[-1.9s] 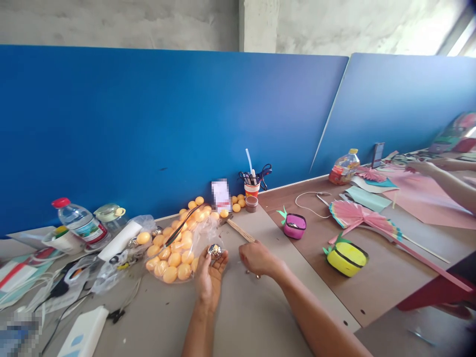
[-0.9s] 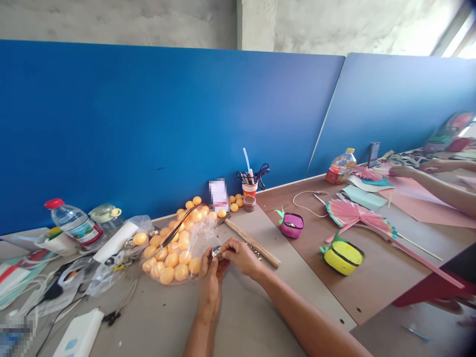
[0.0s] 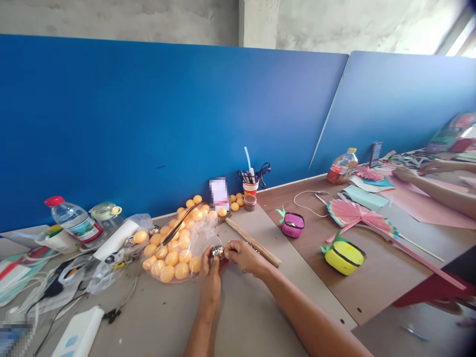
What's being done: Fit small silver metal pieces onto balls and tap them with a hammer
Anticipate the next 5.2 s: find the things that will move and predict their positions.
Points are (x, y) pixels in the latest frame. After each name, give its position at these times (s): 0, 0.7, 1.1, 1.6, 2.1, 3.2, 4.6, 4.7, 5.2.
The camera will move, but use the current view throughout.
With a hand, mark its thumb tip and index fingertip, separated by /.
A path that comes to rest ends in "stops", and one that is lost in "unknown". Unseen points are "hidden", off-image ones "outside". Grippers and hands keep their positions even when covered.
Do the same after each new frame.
right hand: (227, 255)/(228, 258) (225, 256)/(227, 258) (225, 252)/(227, 254) (247, 245)/(244, 245) (251, 246)/(246, 247) (236, 245)/(231, 246) (224, 255)/(225, 254) stops

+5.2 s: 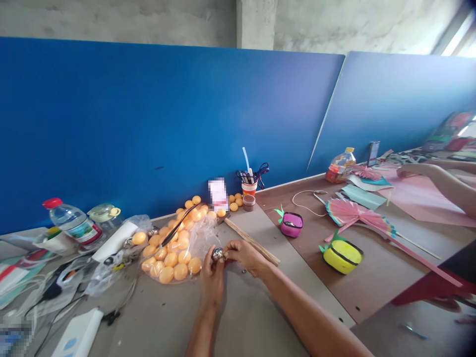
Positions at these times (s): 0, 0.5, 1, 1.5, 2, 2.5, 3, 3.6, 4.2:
left hand: (223, 255)/(217, 246) (223, 257)/(216, 248) (220, 257)/(215, 247) (219, 258)/(214, 247) (221, 256)/(215, 247) (216, 253)/(213, 246) stops
right hand: (223, 256)/(224, 256) (221, 256)/(224, 258) (219, 256)/(222, 257) (218, 256)/(223, 258) (220, 253)/(227, 254) (243, 240)/(240, 243) (245, 245)/(242, 247) (249, 242)/(245, 245) (231, 243)/(233, 242)

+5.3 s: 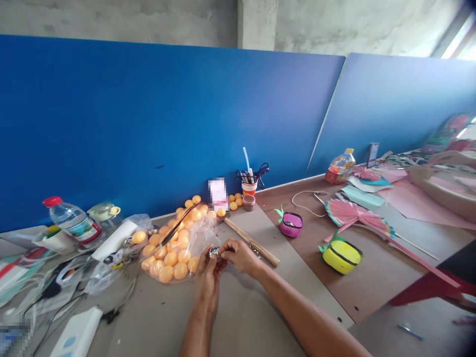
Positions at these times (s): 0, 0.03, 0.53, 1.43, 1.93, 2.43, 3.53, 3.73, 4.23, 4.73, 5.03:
left hand: (216, 252)/(213, 247) (216, 252)/(213, 247) (218, 253)/(215, 248) (216, 252)/(215, 248) (216, 251)/(214, 248) (215, 252)/(213, 248) (221, 254)/(217, 246) (221, 254)/(217, 246) stops
right hand: (220, 255)/(220, 256) (220, 255)/(220, 256) (222, 257)/(222, 257) (231, 245)/(232, 246) (253, 242)/(246, 243) (248, 241)/(243, 244) (225, 250)/(224, 249) (222, 253)/(223, 252) (226, 255)/(225, 256) stops

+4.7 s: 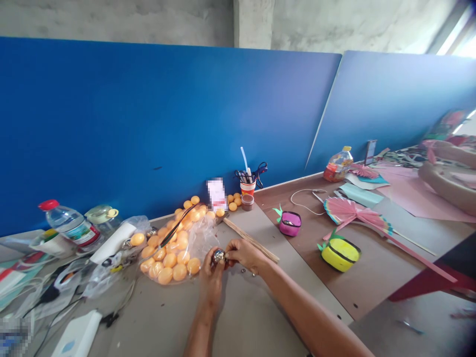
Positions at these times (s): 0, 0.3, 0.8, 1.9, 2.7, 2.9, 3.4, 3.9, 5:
right hand: (225, 257)/(226, 256) (225, 257)/(226, 256) (231, 247)/(228, 246) (254, 245)/(248, 246) (230, 242)/(229, 242) (226, 246)/(223, 246) (222, 254)/(224, 254) (228, 257)/(227, 256) (224, 249)/(227, 248)

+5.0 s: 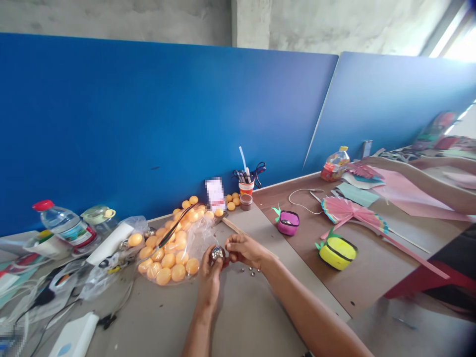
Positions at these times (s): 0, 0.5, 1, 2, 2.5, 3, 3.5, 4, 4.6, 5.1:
silver studded ball: (217, 254) (217, 253) (215, 253) (216, 252) (215, 252) (215, 251) (218, 256) (211, 257) (209, 261) (204, 258)
wooden-handled hammer: (245, 234) (245, 234) (245, 234) (245, 234) (245, 234) (245, 234) (245, 234) (245, 234) (246, 236) (240, 222)
left hand: (221, 255)/(217, 246) (217, 253)/(218, 246) (215, 253)/(217, 247) (211, 252)/(214, 247) (213, 253)/(210, 245) (212, 253)/(212, 247) (211, 253)/(214, 247) (207, 253)/(210, 245) (201, 250)/(211, 251) (198, 252)/(205, 249)
right hand: (224, 248)/(226, 247) (226, 262)/(212, 250) (224, 262)/(213, 250) (221, 263)/(213, 251) (217, 258)/(212, 248) (219, 258)/(212, 249) (219, 269)/(210, 251) (234, 237)/(231, 230) (246, 237)/(245, 236) (241, 227)/(238, 229)

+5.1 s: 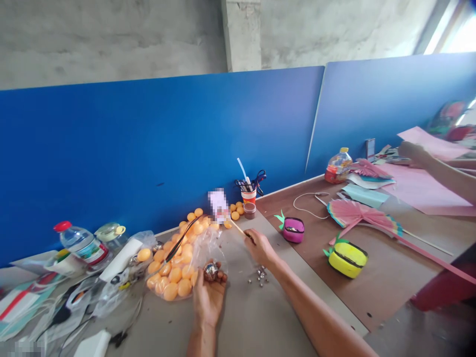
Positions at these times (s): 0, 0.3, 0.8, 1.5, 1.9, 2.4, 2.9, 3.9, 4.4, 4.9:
silver studded ball: (210, 271) (209, 272) (205, 275) (204, 277) (199, 278) (201, 281) (201, 274) stops
wooden-handled hammer: (242, 232) (229, 246) (229, 255) (229, 257) (230, 253) (227, 269) (229, 255) (230, 253) (228, 264) (232, 245)
left hand: (204, 265)/(211, 262) (200, 266)/(207, 263) (195, 266)/(205, 266) (194, 268)/(204, 272) (190, 271)/(201, 273) (190, 272)/(199, 274) (192, 268)/(201, 274) (192, 268)/(202, 270) (194, 267)/(203, 275) (193, 269)/(201, 264)
right hand: (245, 237)/(242, 239) (234, 253)/(241, 260) (237, 265)/(246, 267) (236, 266)/(246, 267) (236, 267)/(245, 269) (238, 271)/(247, 271) (236, 264)/(246, 266) (235, 262)/(245, 264) (236, 268)/(246, 268) (238, 255)/(249, 257)

